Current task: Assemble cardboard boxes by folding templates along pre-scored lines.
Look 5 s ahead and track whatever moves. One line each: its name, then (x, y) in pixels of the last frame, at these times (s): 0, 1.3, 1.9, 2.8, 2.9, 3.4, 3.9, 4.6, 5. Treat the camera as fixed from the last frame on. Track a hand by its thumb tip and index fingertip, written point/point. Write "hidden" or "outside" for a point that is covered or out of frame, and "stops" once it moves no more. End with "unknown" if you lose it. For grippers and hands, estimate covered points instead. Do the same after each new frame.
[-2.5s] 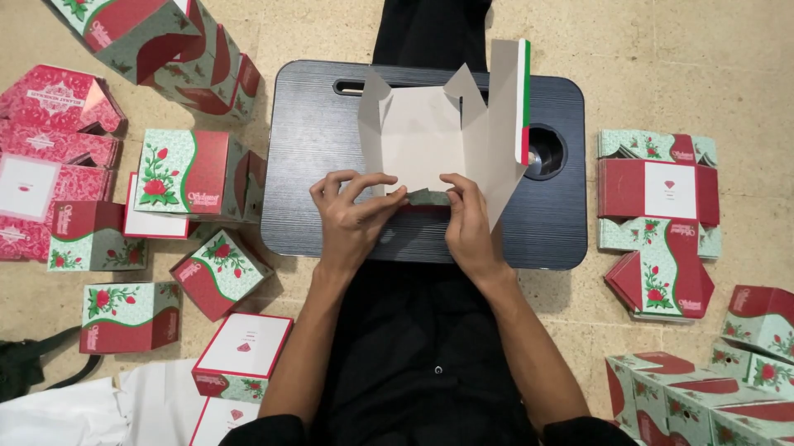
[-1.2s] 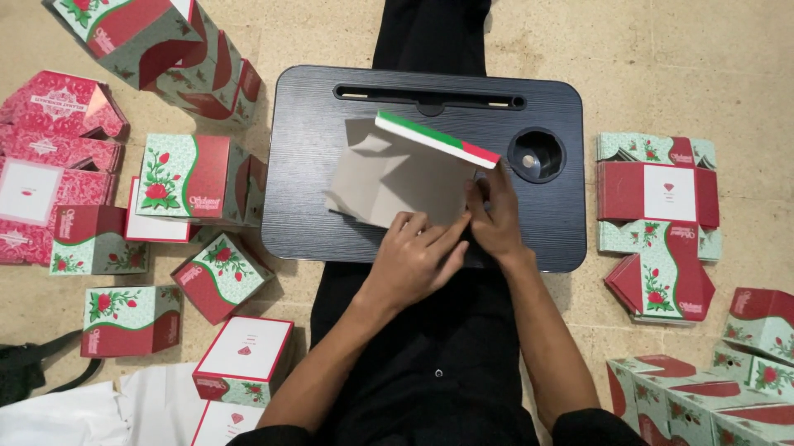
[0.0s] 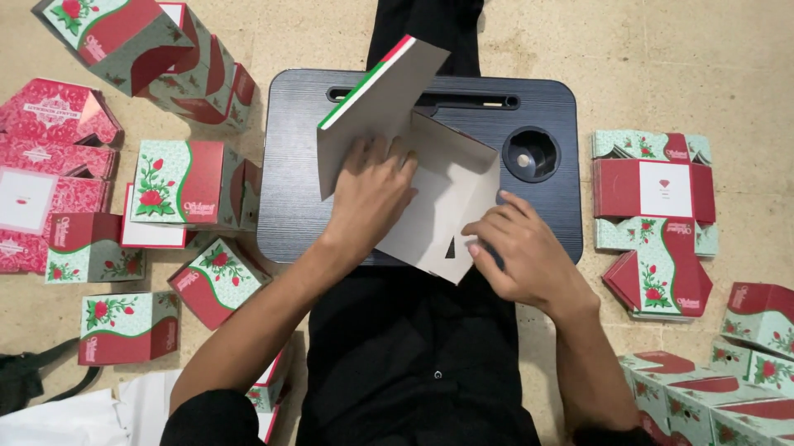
red and green rose-print cardboard box: (419, 180) (412, 170) (413, 161) (415, 149) (414, 150) (416, 152) (415, 151) (421, 142) (428, 148)
left hand: (412, 192)/(413, 157) (404, 224)/(411, 222) (417, 201)/(411, 212) (423, 182)/(414, 197) (419, 179)/(411, 188) (420, 188)/(414, 204) (421, 185)/(417, 204) (439, 194)/(440, 168) (393, 260)/(414, 230)
right hand: (465, 248)/(466, 236) (446, 226)/(439, 216) (470, 234)/(455, 228) (475, 173)/(471, 150) (480, 172)/(474, 149) (480, 180)/(468, 161) (475, 180)/(458, 159) (454, 192)/(440, 186) (447, 184)/(440, 189)

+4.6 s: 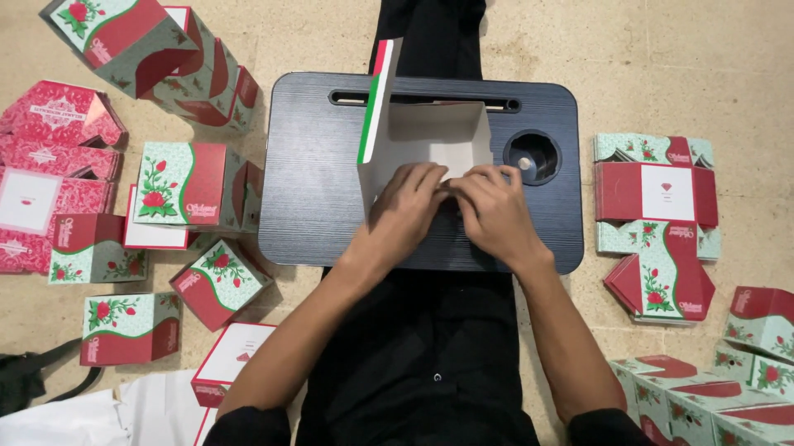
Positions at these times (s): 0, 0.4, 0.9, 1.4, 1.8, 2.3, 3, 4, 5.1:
red and green rose-print cardboard box: (426, 142) (433, 149) (430, 152) (425, 147) (427, 144) (429, 140) (437, 174) (438, 163) (439, 162)
left hand: (444, 195)/(444, 169) (398, 260)/(419, 229) (397, 217)/(388, 221) (407, 192)/(400, 193) (408, 189)/(409, 177) (406, 188)/(406, 189) (392, 160)/(397, 153) (399, 170)/(404, 151) (378, 153)/(367, 161)
right hand: (459, 192)/(445, 186) (452, 185)/(445, 189) (450, 189)/(445, 191) (444, 185)/(437, 183) (443, 186)/(436, 182) (439, 194)/(429, 186) (417, 228)/(408, 217) (480, 157)/(485, 135) (524, 126)/(525, 110)

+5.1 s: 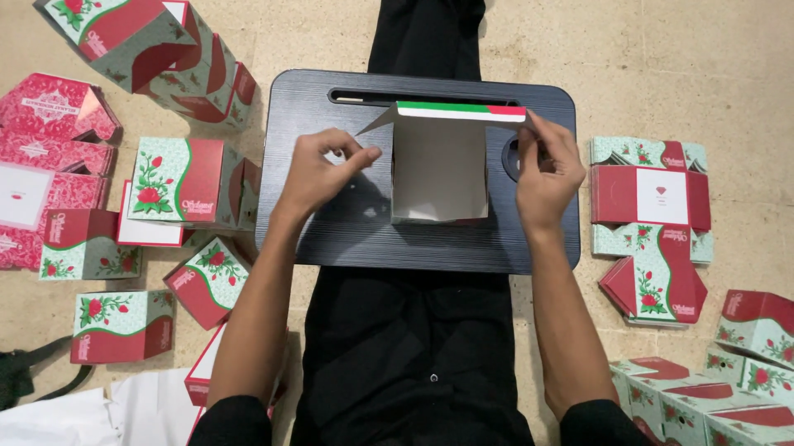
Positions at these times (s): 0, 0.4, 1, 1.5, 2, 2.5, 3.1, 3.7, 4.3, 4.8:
red and green rose-print cardboard box: (440, 164) (436, 161) (436, 166) (436, 164) (432, 162) (433, 161) (432, 159) (434, 160) (423, 164) (281, 181)
left hand: (379, 154)/(367, 161) (361, 130)/(352, 120) (391, 179)/(371, 141) (398, 205)/(384, 164) (392, 208)/(394, 192) (384, 204)/(396, 201) (389, 208)/(395, 201) (389, 201)/(381, 170) (407, 202)/(371, 145) (294, 243)/(211, 173)
right hand: (525, 130)/(526, 113) (524, 134)/(528, 123) (514, 177)/(508, 142) (479, 204)/(487, 169) (476, 202)/(478, 183) (471, 203)/(477, 194) (474, 200)/(476, 195) (501, 186)/(494, 166) (467, 184)/(477, 136) (352, 200)/(341, 151)

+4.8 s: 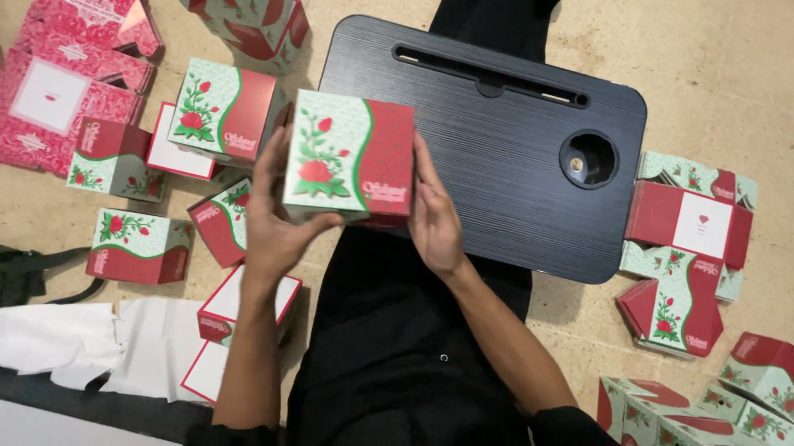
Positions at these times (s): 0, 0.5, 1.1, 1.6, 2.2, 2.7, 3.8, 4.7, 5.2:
red and green rose-print cardboard box: (351, 156) (196, 92) (209, 89) (210, 87) (215, 91) (217, 89) (246, 91) stops
flat rose-print box template: (685, 247) (685, 247) (685, 247) (685, 247) (685, 247) (685, 247) (685, 247) (685, 247) (705, 232)
left hand: (347, 222)/(277, 133) (182, 144)/(112, 65) (197, 138)/(135, 65) (201, 138)/(151, 70) (213, 139)/(156, 78) (213, 139)/(157, 75) (160, 172)/(165, 158) (486, 214)/(488, 191) (492, 215)/(498, 195)
right hand: (417, 190)/(412, 134) (255, 139)/(266, 79) (238, 147)/(262, 86) (233, 153)/(262, 87) (245, 140)/(255, 92) (254, 141)/(255, 96) (416, 169)/(370, 155) (626, 265)/(653, 253) (649, 288)/(659, 289)

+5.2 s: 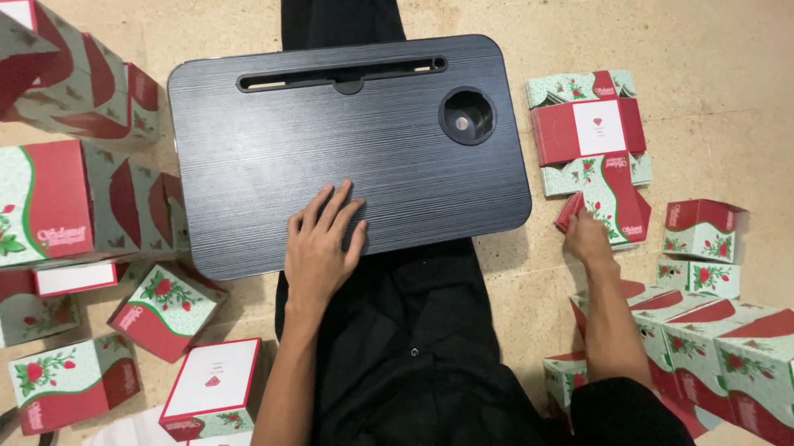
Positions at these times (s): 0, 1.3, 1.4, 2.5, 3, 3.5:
flat rose-print box template: (589, 151) (594, 173) stops
right hand: (568, 217)/(579, 214) (601, 231)/(597, 227) (603, 230)/(601, 229) (571, 231)/(593, 226) (572, 239)/(591, 220) (565, 237)/(592, 217)

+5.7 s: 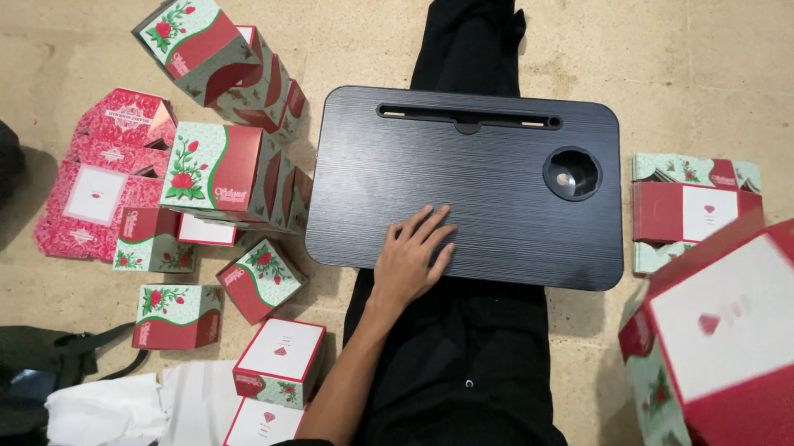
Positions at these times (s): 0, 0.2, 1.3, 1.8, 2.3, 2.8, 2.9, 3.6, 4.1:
left hand: (456, 247)/(457, 229) (454, 247)/(454, 226) (482, 225)/(490, 198) (484, 207)/(483, 178) (470, 197)/(482, 155) (469, 198)/(477, 155) (467, 197)/(476, 154) (473, 197)/(477, 152) (475, 196)/(470, 146)

